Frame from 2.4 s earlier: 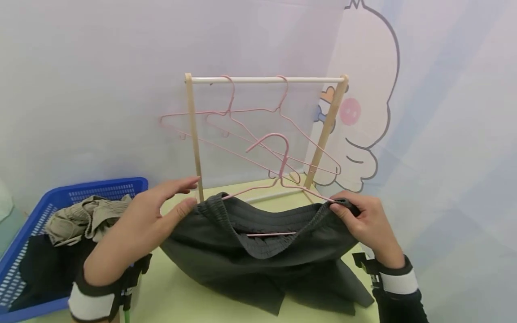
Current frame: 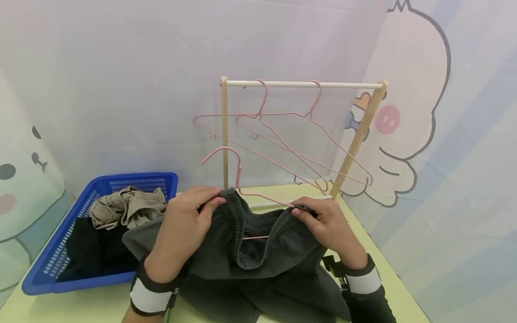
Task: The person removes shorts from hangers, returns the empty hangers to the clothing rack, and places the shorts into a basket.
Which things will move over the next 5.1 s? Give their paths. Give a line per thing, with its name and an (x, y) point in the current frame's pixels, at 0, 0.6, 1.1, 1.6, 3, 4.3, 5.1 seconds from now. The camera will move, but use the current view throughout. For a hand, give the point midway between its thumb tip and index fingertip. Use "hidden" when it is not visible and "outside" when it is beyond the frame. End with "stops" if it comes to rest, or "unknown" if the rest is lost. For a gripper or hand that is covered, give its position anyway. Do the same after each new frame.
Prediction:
dark gray shorts: (242, 269) (243, 267) (242, 263) (240, 264) (245, 267) (254, 270) (255, 269)
pink wire hanger: (238, 205) (237, 204) (236, 205) (236, 205) (248, 208) (356, 207) (356, 208)
right hand: (293, 210) (306, 210) (328, 221) (319, 250) (305, 212) (418, 220) (414, 225)

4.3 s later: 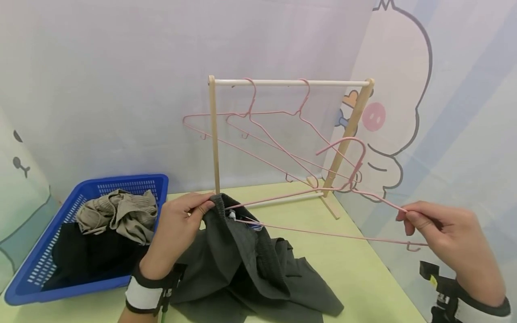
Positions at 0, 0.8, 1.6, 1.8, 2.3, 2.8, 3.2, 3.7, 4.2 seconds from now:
dark gray shorts: (246, 269) (247, 268) (248, 269) (248, 269) (247, 267) (246, 266) (242, 264) (246, 270) (257, 279)
pink wire hanger: (346, 203) (345, 204) (348, 209) (355, 209) (365, 210) (371, 213) (395, 209) (405, 203) (402, 196)
left hand: (218, 198) (219, 199) (216, 200) (215, 199) (210, 198) (203, 195) (195, 193) (220, 209) (232, 216)
right hand: (404, 214) (400, 219) (401, 220) (409, 222) (415, 227) (418, 229) (433, 231) (447, 227) (444, 221)

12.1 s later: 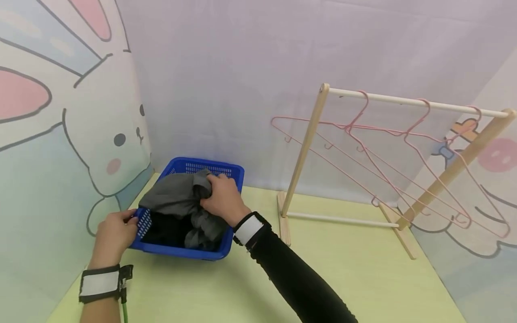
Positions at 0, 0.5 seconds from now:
right hand: (206, 189) (197, 206)

